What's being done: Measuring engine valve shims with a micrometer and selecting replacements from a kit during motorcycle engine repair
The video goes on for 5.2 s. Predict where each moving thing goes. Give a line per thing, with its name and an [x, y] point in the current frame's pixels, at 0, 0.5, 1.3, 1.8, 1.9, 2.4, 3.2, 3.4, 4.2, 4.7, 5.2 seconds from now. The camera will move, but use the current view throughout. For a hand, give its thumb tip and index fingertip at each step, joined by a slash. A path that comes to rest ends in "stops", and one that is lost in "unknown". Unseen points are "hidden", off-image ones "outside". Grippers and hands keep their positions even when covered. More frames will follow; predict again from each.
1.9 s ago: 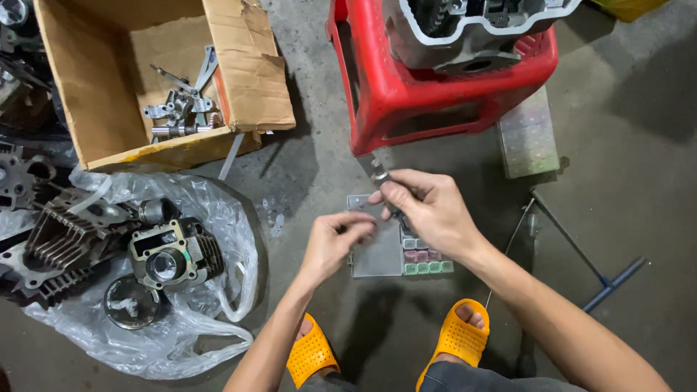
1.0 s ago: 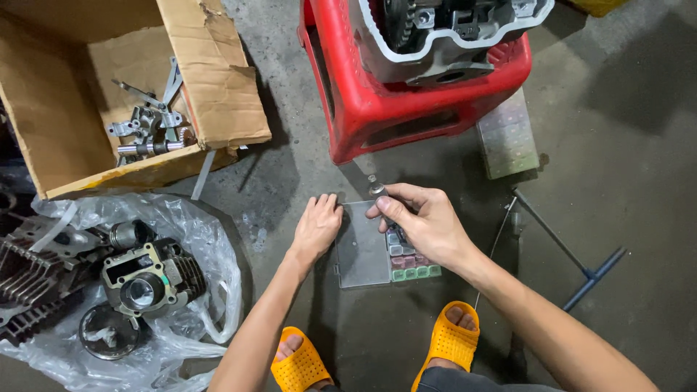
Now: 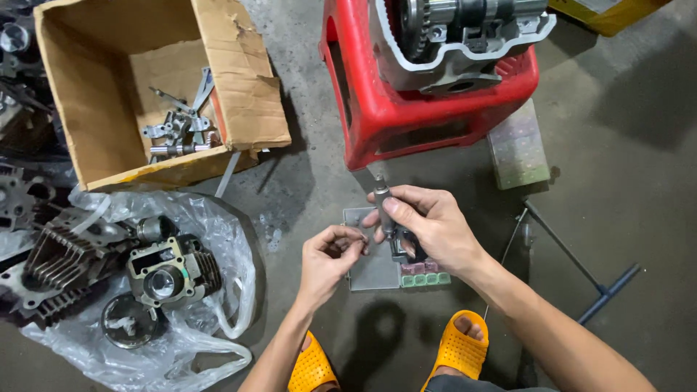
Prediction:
micrometer: [389, 223] [374, 238] [377, 233] [381, 229] [381, 230] [379, 234] [379, 239] [378, 240] [376, 238] stops
small round valve shim: [364, 241] [375, 268] [374, 256] [374, 251] [376, 253] [380, 261] [383, 265] stops
left hand: [362, 245]/[360, 238] [374, 269]/[370, 240] [369, 257]/[366, 242] [369, 253]/[371, 242] [371, 255]/[371, 244] [376, 261]/[374, 247] [379, 269]/[374, 249] [377, 269]/[371, 242] [378, 270]/[371, 233] [377, 269]/[371, 234] [383, 266]/[388, 257]
right hand: [388, 200]/[373, 200] [374, 209]/[357, 212] [376, 206]/[360, 206] [380, 203]/[364, 202] [381, 203]/[365, 202] [378, 206]/[363, 205] [375, 209]/[362, 210] [369, 214]/[361, 208] [370, 212]/[365, 199] [381, 198]/[365, 209] [379, 199]/[365, 204]

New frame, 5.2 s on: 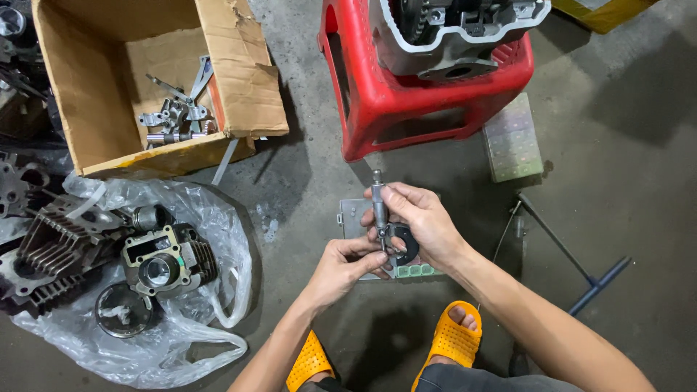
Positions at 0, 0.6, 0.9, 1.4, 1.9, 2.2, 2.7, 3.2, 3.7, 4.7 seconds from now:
micrometer: [383, 223] [378, 221] [387, 211] [387, 208] [386, 208] [385, 208] [391, 207] [388, 219] stops
small round valve shim: hidden hidden hidden hidden hidden hidden [353, 222] [373, 241] [378, 247] [386, 250]
left hand: [384, 256]/[389, 247] [361, 248]/[364, 244] [352, 213]/[354, 212] [354, 216]/[350, 217] [352, 216]/[351, 217] [353, 216]/[353, 211] [349, 219]/[352, 218] [371, 242]/[368, 230] [376, 246]/[373, 231] [383, 250]/[379, 237]
right hand: [384, 187]/[369, 192] [382, 225]/[376, 225] [392, 213]/[385, 212] [390, 211]/[386, 208] [389, 211]/[383, 207] [389, 211]/[383, 207] [391, 199]/[381, 199] [397, 183]/[375, 187] [393, 189]/[373, 193] [389, 186]/[377, 196]

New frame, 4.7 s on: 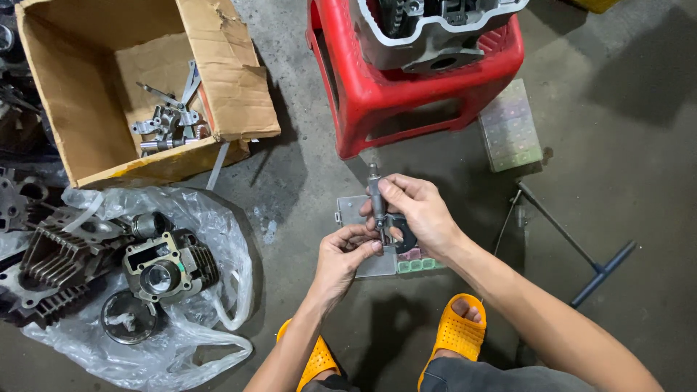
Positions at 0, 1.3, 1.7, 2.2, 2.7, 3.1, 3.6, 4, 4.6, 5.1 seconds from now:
micrometer: [381, 213] [382, 200] [378, 198] [379, 208] [374, 218] [373, 220] [379, 219] [381, 216] [370, 205] [492, 166]
small round valve shim: hidden hidden hidden [363, 232] [374, 248] [375, 250] [381, 249] [382, 248] hidden hidden
left hand: [379, 244]/[375, 231] [348, 207]/[348, 210] [349, 210]/[348, 211] [360, 237]/[358, 229] [372, 251]/[367, 229] [374, 250]/[367, 230] [379, 251]/[372, 230] [379, 248]/[374, 230] [385, 256]/[388, 254] [310, 257]/[314, 253]
right hand: [380, 178]/[369, 190] [382, 195]/[376, 193] [379, 194]/[373, 192] [380, 180]/[367, 181] [376, 189]/[360, 194] [376, 191]/[359, 196] [377, 187]/[368, 186] [385, 179]/[368, 190] [375, 216]/[373, 206] [485, 177]/[496, 151]

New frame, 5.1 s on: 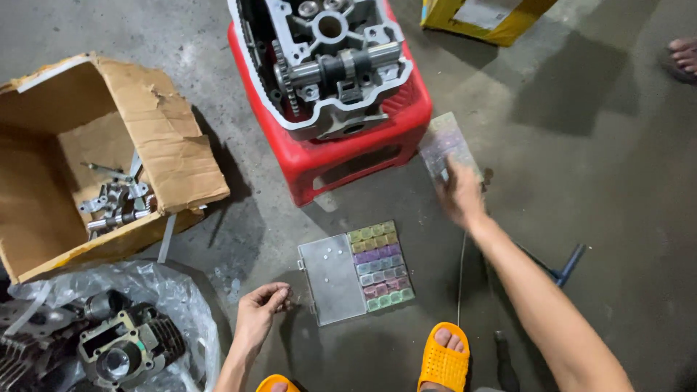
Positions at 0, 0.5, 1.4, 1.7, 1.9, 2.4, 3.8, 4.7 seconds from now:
micrometer: [445, 174] [441, 171] [459, 169] stops
silver cylinder head with camshaft: [323, 54] [323, 54] [323, 54] [323, 54] [331, 50] [329, 91] [342, 72] [342, 72]
thin flexible magnetic pickup tool: [461, 283] [461, 283] [461, 283] hidden hidden hidden [496, 277] [454, 314]
left hand: [284, 294]/[289, 289] [307, 299]/[311, 291] [306, 265]/[306, 254] [309, 169]/[242, 105] [342, 152]/[262, 68] [320, 178]/[270, 138] [331, 247]/[303, 218] [430, 300]/[437, 289]
right hand: [440, 186]/[445, 160] [440, 181]/[445, 155] outside outside [399, 29]/[394, 9] [406, 95]/[390, 74] [490, 302]/[495, 282] [478, 286]/[483, 315]

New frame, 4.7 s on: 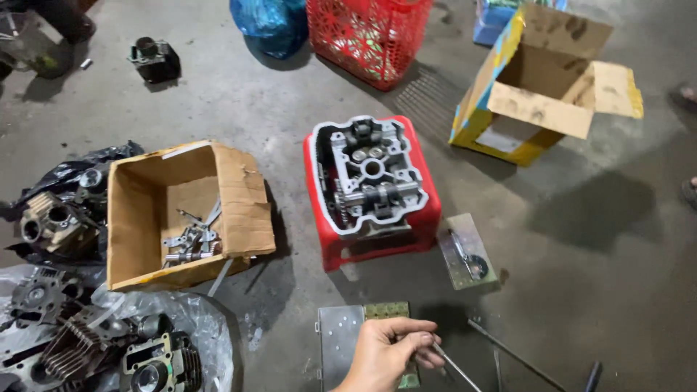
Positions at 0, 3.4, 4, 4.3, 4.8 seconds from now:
micrometer: [468, 257] [468, 257] [468, 257] [468, 257] [477, 225]
thin flexible magnetic pickup tool: [455, 367] [529, 172] [520, 336] [504, 315] [507, 344]
small round valve shim: hidden hidden [370, 320] [361, 311] [355, 307]
left hand: [425, 337]/[433, 330] [285, 288]/[295, 268] [360, 315]/[365, 317] [349, 309]/[358, 308] [347, 310]/[351, 305]
right hand: [494, 357]/[498, 390] [548, 275]/[494, 230] outside/[455, 378] [481, 356]/[476, 342] [499, 236]/[495, 218]

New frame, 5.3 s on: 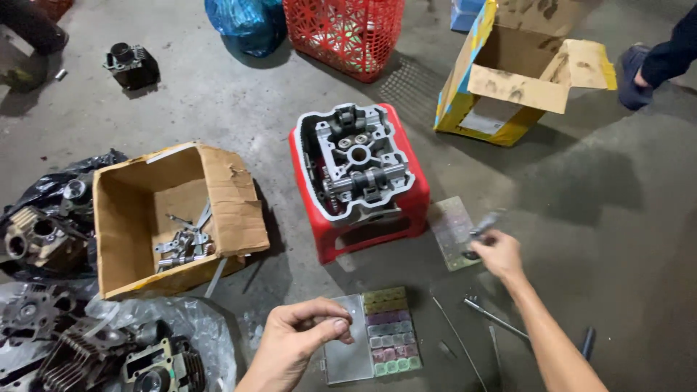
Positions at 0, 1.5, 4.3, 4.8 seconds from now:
micrometer: [480, 231] [360, 342] hidden hidden
small round valve shim: [348, 321] [365, 356] hidden hidden
left hand: [342, 328]/[347, 320] [357, 359]/[356, 341] [328, 149]/[332, 152] [327, 147]/[333, 152]
right hand: [476, 246]/[479, 244] [377, 289]/[346, 276] unknown

